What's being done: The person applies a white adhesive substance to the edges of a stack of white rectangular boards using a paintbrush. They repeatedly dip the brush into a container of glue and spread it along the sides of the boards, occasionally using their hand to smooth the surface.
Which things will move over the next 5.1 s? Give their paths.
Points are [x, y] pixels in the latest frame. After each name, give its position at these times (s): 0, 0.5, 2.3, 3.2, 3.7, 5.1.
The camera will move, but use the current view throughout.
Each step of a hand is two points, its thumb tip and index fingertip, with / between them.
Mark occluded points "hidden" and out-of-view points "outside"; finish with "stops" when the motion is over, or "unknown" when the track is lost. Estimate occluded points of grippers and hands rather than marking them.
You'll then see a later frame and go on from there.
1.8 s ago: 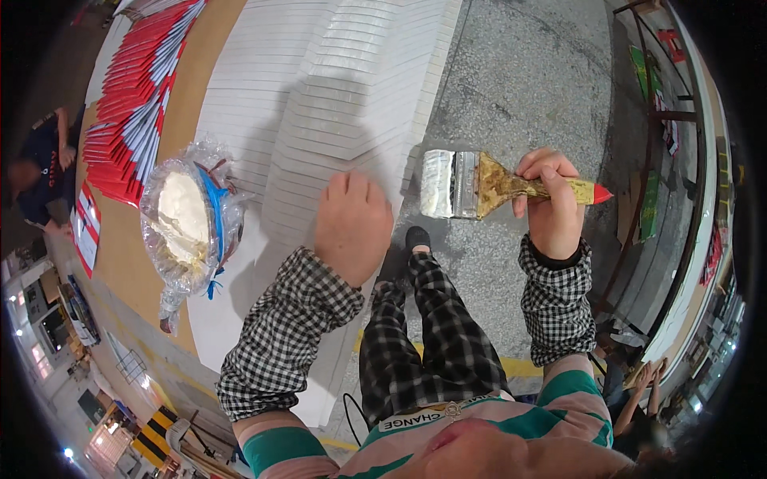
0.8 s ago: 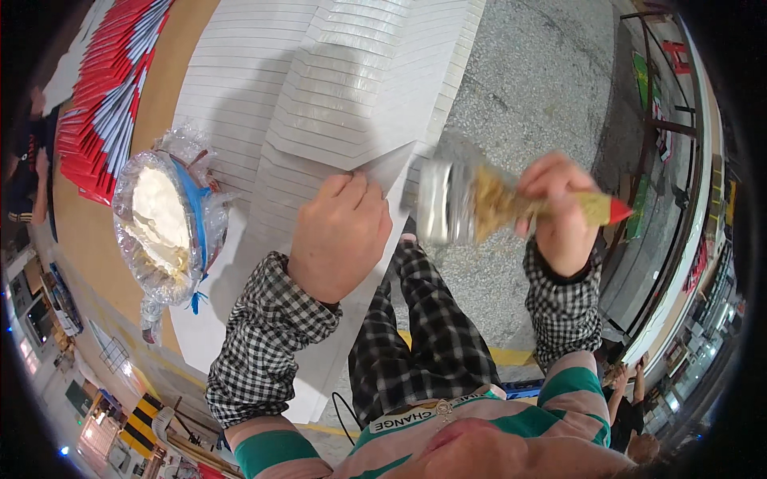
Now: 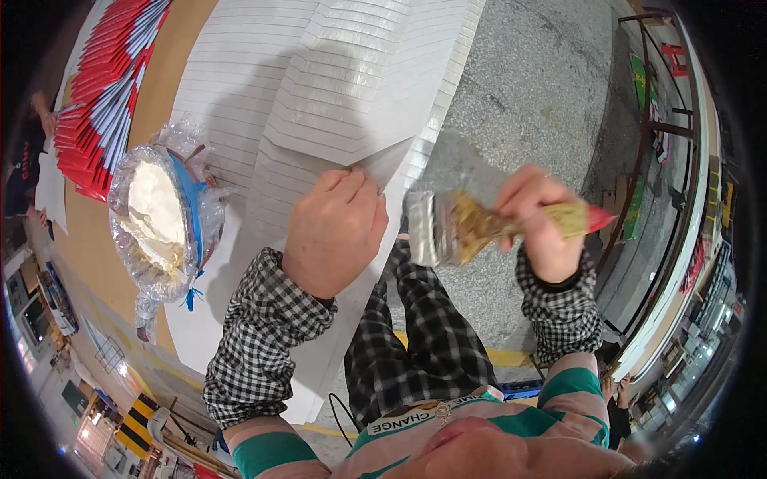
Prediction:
wide paintbrush with red-tipped wooden handle: [497, 224] [474, 253] [435, 317] [447, 359] [419, 352] [388, 394]
left hand: [379, 202]/[374, 185] [385, 200]/[377, 182] [344, 304]/[335, 299] [333, 316]/[321, 301] [326, 326]/[320, 313] [322, 358]/[319, 343]
right hand: [518, 208]/[513, 218] [488, 240]/[488, 249] [454, 320]/[453, 320] [467, 361]/[462, 357] [436, 347]/[435, 346] [400, 392]/[402, 389]

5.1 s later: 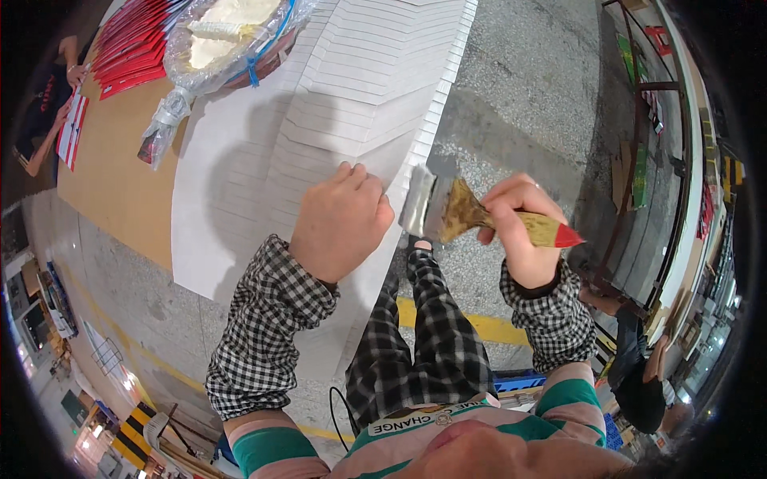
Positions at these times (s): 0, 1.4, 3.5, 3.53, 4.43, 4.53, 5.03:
wide paintbrush with red-tipped wooden handle: [481, 216] [453, 304] [405, 359] [403, 367] [422, 391] [412, 389] [386, 397]
left hand: [378, 203]/[375, 186] [359, 259]/[347, 245] [338, 336]/[328, 318] [337, 336]/[329, 317] [330, 345]/[316, 328] [327, 349]/[318, 331] [332, 350]/[326, 335]
right hand: [498, 198]/[497, 203] [459, 303]/[461, 302] [420, 365]/[420, 360] [410, 372]/[411, 367] [433, 395]/[431, 387] [421, 394]/[423, 386] [390, 400]/[392, 398]

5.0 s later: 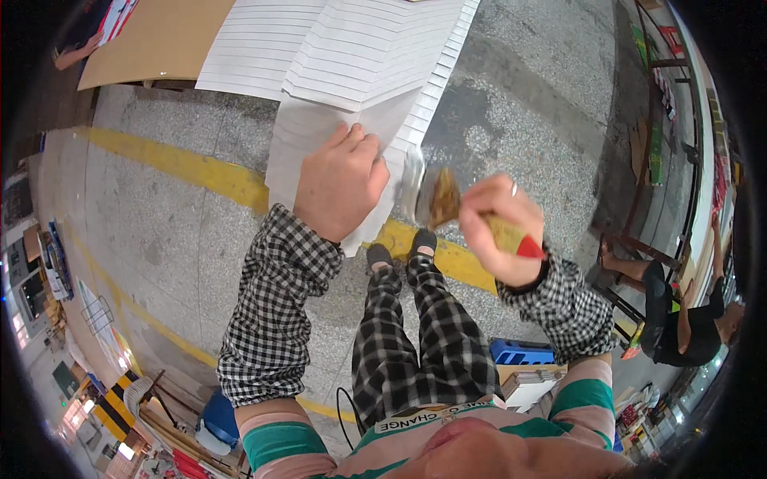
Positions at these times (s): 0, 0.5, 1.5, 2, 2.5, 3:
wide paintbrush with red-tipped wooden handle: [465, 210] [465, 195] [468, 196] [483, 189] [556, 202] [580, 210]
left hand: [379, 160]/[374, 140] [382, 155]/[373, 147] [378, 150]/[372, 133] [372, 157]/[365, 135] [411, 223]/[410, 196] [385, 174]/[368, 185]
right hand: [471, 215]/[474, 209] [471, 208]/[476, 203] [469, 206]/[476, 204] [487, 188]/[487, 192] [584, 194]/[570, 199] [610, 205]/[594, 208]

